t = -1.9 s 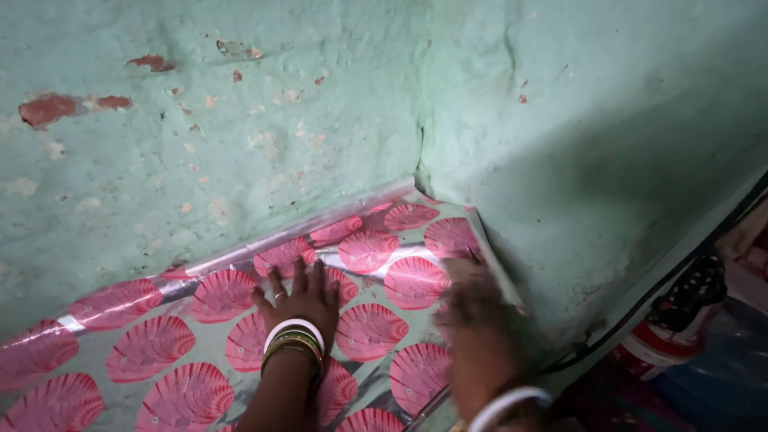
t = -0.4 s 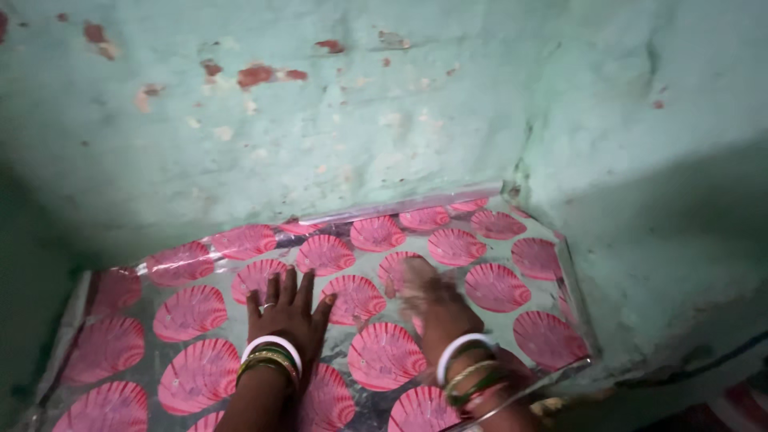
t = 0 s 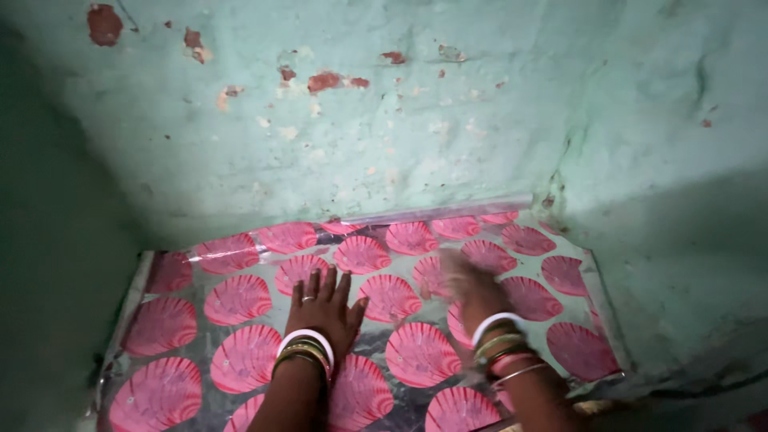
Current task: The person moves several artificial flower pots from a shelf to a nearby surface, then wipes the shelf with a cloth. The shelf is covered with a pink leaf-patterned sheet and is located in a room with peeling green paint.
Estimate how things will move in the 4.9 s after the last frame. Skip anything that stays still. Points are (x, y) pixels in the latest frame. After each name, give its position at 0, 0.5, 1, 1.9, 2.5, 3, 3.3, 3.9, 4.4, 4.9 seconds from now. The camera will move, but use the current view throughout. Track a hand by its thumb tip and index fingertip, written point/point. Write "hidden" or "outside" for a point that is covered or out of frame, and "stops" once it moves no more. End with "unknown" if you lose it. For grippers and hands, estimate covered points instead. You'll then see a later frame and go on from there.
small brownish cloth: (454, 269) (345, 302) (324, 296) (313, 279) (249, 278) (240, 279) (238, 276) (226, 282) (213, 272) (198, 279)
left hand: (362, 301)/(342, 270) (289, 318)/(257, 286) (283, 318)/(260, 280) (251, 317)/(220, 287) (243, 319)/(211, 291) (238, 321)/(219, 284) (240, 316)/(220, 281) (233, 320)/(207, 283) (218, 321)/(189, 281) (220, 314)/(192, 286)
right hand: (464, 286)/(439, 259) (375, 329)/(345, 294) (334, 318)/(314, 290) (317, 310)/(305, 274) (269, 303)/(243, 277) (257, 315)/(234, 281) (260, 309)/(234, 281) (251, 310)/(227, 284) (230, 308)/(212, 274) (224, 318)/(203, 280)

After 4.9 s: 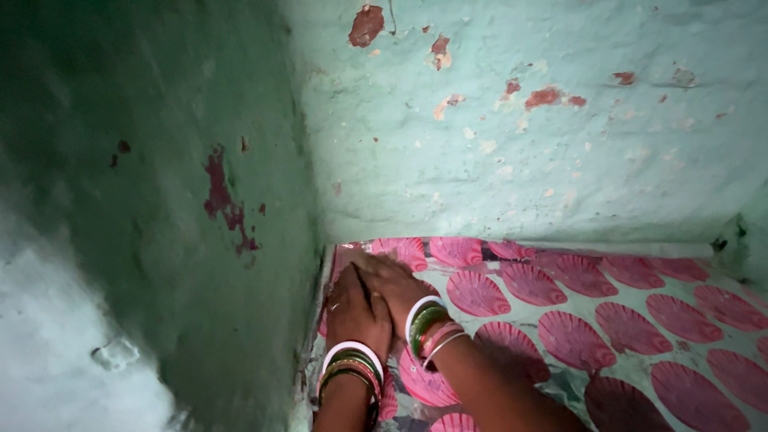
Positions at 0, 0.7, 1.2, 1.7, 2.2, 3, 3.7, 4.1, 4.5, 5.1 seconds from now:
small brownish cloth: (352, 259) (462, 254) (439, 287) (409, 330) (369, 389) (431, 388) (404, 398) (406, 389) (394, 402) (426, 396)
left hand: (376, 294)/(346, 265) (392, 298)/(355, 270) (370, 276)/(346, 265) (374, 243)/(362, 278) (389, 273)/(359, 260) (378, 276)/(343, 249) (371, 278)/(346, 256) (386, 373)/(365, 333) (380, 380)/(367, 340) (371, 376)/(364, 338)
right hand: (372, 300)/(356, 261) (457, 305)/(450, 274) (401, 349)/(389, 344) (394, 352)/(370, 351) (389, 391)/(367, 388) (482, 413)/(438, 407) outside/(406, 422) outside/(405, 418) outside/(392, 431) outside/(423, 418)

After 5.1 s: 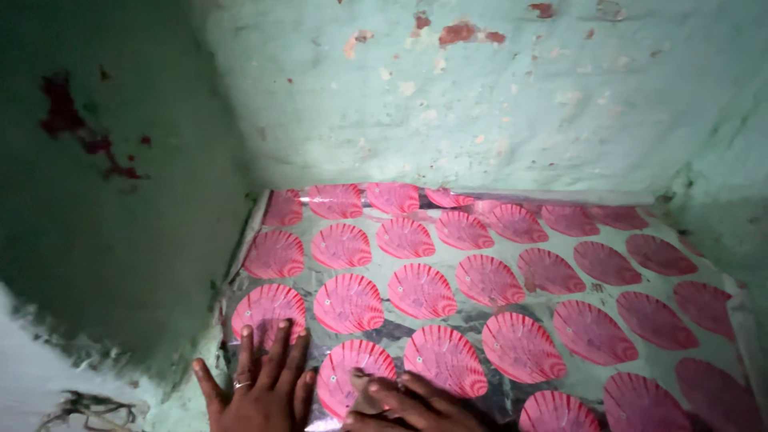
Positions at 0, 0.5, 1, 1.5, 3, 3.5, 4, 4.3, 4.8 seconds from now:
small brownish cloth: (365, 395) (480, 394) (503, 388) (501, 394) (734, 413) (641, 329) (565, 288) (545, 281) (569, 260)
left hand: (307, 371)/(300, 329) (322, 361)/(307, 319) (410, 364)/(411, 321) (407, 366)/(412, 328) (562, 374)/(540, 313) (537, 360)/(512, 300) (544, 361)/(518, 294) (521, 343)/(516, 296) (503, 297)/(501, 267)
right hand: outside/(357, 421) outside/(466, 410) (521, 431)/(502, 404) outside/(494, 413) outside (657, 357)/(627, 312) (577, 310)/(554, 263) (565, 311)/(535, 269) (572, 279)/(567, 246)

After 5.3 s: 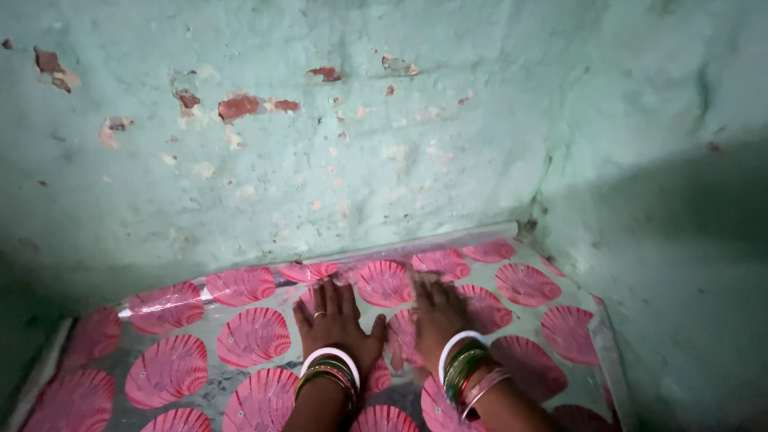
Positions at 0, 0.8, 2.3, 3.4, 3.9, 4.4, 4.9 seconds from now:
small brownish cloth: (421, 287) (417, 280) (561, 308) (473, 286) (418, 273) (385, 284) (393, 279)
left hand: (381, 320)/(340, 282) (389, 310)/(358, 280) (406, 310)/(385, 266) (411, 316)/(384, 271) (379, 307)/(373, 264) (372, 302)/(358, 262) (193, 352)/(162, 317)
right hand: (418, 316)/(414, 270) (434, 298)/(412, 270) (549, 324)/(571, 286) (483, 310)/(469, 274) (424, 297)/(413, 268) (393, 297)/(380, 267) (388, 296)/(387, 260)

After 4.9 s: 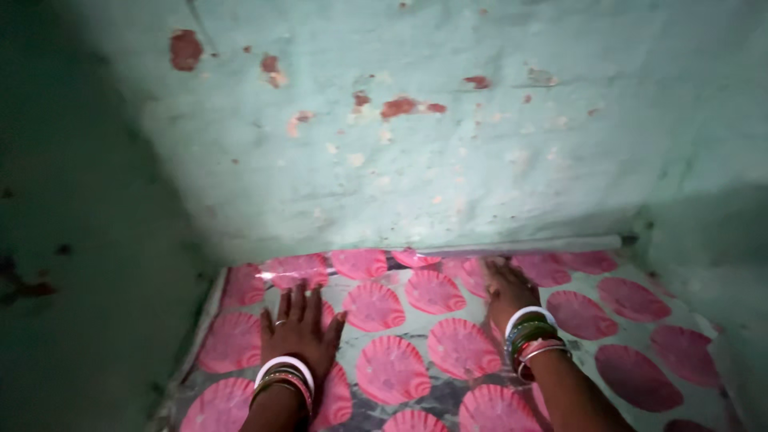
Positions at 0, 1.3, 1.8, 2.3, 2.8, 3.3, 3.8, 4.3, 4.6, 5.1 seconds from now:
small brownish cloth: (493, 277) (271, 301) hidden hidden hidden hidden hidden (397, 335) (401, 327) (392, 340)
pink leaf-patterned sheet: (444, 360) (444, 360) (444, 360) (444, 360) (444, 360) (444, 360) (444, 360) (444, 360) (444, 360) (404, 391)
left hand: (341, 315)/(312, 284) (274, 323)/(236, 308) (254, 327)/(223, 305) (259, 336)/(218, 309) (257, 338)/(215, 310) (247, 339)/(225, 319) (250, 336)/(226, 316) (260, 347)/(225, 316) (260, 346)/(229, 316) (258, 345)/(218, 303)
right hand: (489, 293)/(488, 260) (290, 324)/(262, 296) (248, 351)/(227, 317) (249, 387)/(223, 344) (241, 354)/(238, 315) (245, 335)/(223, 297) (268, 338)/(240, 306) (393, 289)/(413, 266) (402, 279)/(418, 261) (407, 268)/(415, 264)

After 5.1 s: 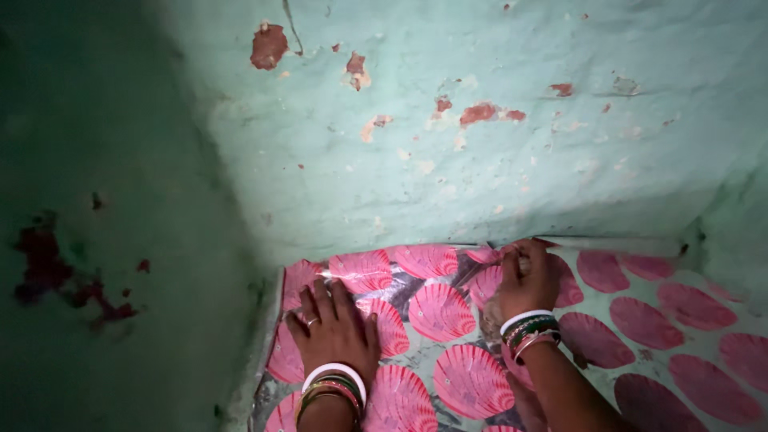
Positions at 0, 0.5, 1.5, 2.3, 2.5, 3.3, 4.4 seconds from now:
small brownish cloth: (493, 318) (483, 322) (412, 292) (351, 290) (357, 284) (347, 379) (518, 306)
pink leaf-patterned sheet: (510, 366) (490, 370) (510, 361) stops
left hand: (372, 317)/(331, 276) (339, 302)/(326, 261) (354, 302)/(342, 276) (346, 317)/(328, 286) (342, 312)/(328, 281) (348, 301)/(328, 278) (358, 317)/(337, 279)
right hand: (509, 251)/(515, 247) (503, 257)/(511, 253) (400, 312)/(403, 273) (371, 320)/(350, 285) (358, 311)/(348, 275) (358, 403)/(338, 384) (525, 337)/(508, 292)

